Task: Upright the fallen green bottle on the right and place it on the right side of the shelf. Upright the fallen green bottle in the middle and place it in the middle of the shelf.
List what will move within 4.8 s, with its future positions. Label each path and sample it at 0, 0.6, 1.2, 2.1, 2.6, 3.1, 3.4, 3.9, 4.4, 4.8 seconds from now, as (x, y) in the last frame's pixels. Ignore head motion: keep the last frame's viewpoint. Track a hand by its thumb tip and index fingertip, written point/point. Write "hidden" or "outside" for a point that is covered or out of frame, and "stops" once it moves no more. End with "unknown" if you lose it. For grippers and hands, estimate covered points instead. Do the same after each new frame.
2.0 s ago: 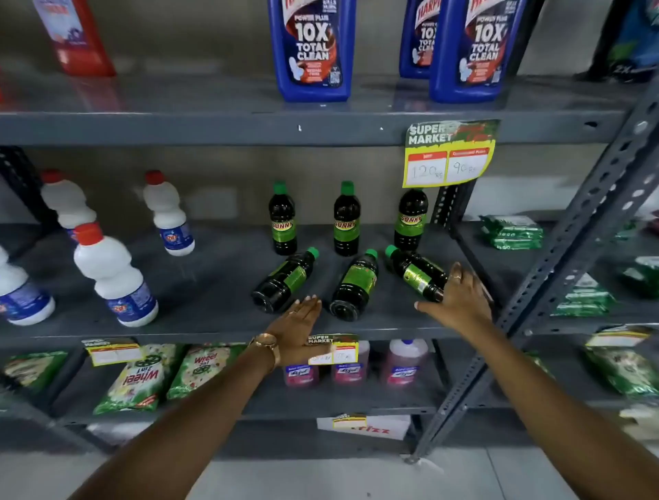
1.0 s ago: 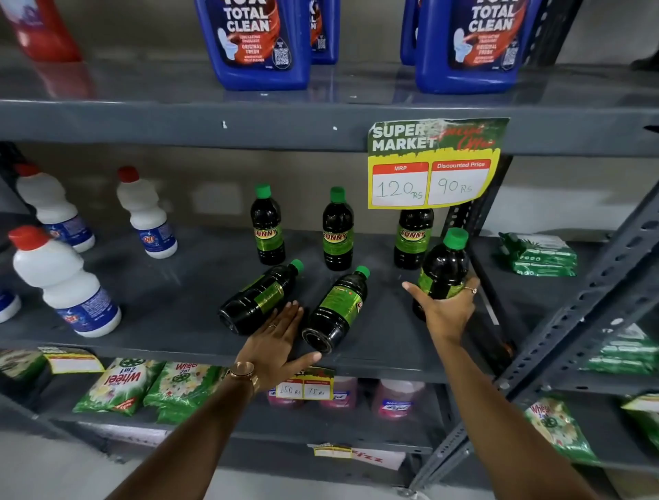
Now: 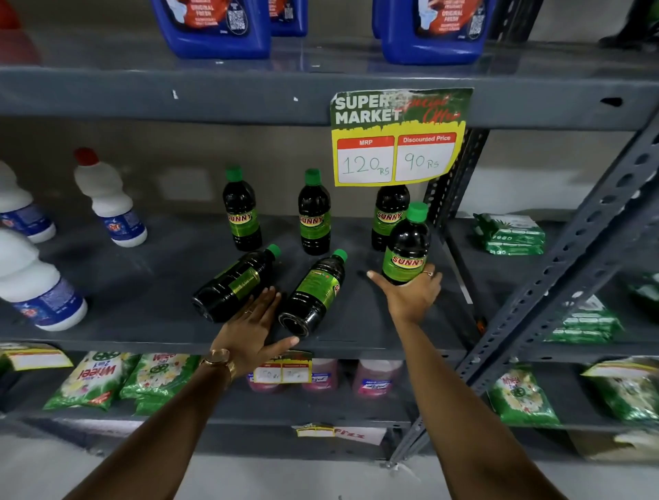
dark bottle with green cap and label: (407, 248) (403, 249) (410, 299) stops
dark bottle with green cap and label: (314, 294) (314, 294) (314, 294) (314, 294) (312, 270) (306, 251) (309, 249) (310, 247) (316, 255) (310, 293)
left hand: (294, 337)/(275, 288) (294, 338)/(275, 289) (294, 338)/(276, 290) (205, 312)/(216, 276) (184, 293)/(183, 271) (186, 293)/(186, 273) stops
right hand: (367, 271)/(416, 266) (376, 285)/(405, 268) (380, 340)/(408, 311) (291, 307)/(323, 306) (281, 279)/(322, 273) (280, 277)/(318, 252) (281, 276)/(317, 257) (283, 277)/(320, 260) (292, 293)/(321, 272) (282, 333)/(314, 309)

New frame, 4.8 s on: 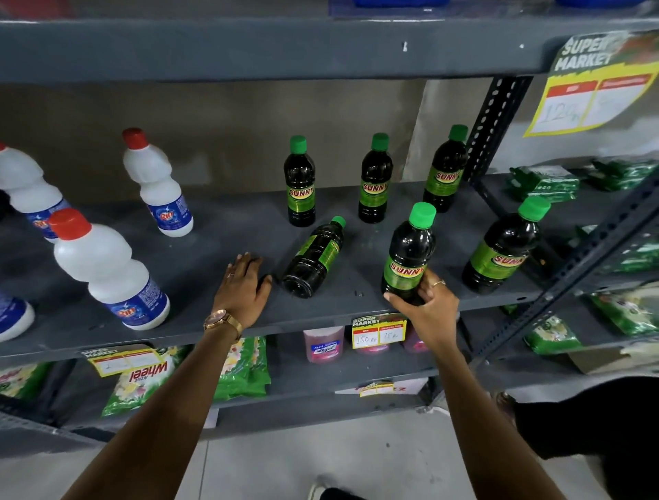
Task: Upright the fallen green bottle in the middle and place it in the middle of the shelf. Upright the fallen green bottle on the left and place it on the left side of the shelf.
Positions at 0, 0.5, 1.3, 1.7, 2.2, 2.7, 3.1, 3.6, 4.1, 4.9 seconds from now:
dark bottle with green cap and label: (314, 258) (314, 258) (314, 258) (323, 242) (317, 220) (312, 212) (312, 213) (313, 243) (315, 268) (309, 269)
left hand: (266, 276)/(259, 258) (267, 276)/(260, 258) (258, 279)/(253, 257) (258, 278)/(254, 258) (258, 278)/(255, 258) (258, 278)/(254, 258) (258, 279)/(253, 260) (258, 280)/(253, 260) (259, 280)/(255, 260) (299, 314)/(273, 288)
right hand: (385, 297)/(405, 272) (387, 303)/(406, 274) (305, 239)/(327, 269) (308, 244)/(328, 249) (301, 257)/(328, 222) (277, 242)/(327, 225) (291, 251)/(321, 229) (298, 287)/(317, 262) (306, 326)/(324, 286) (341, 330)/(353, 304)

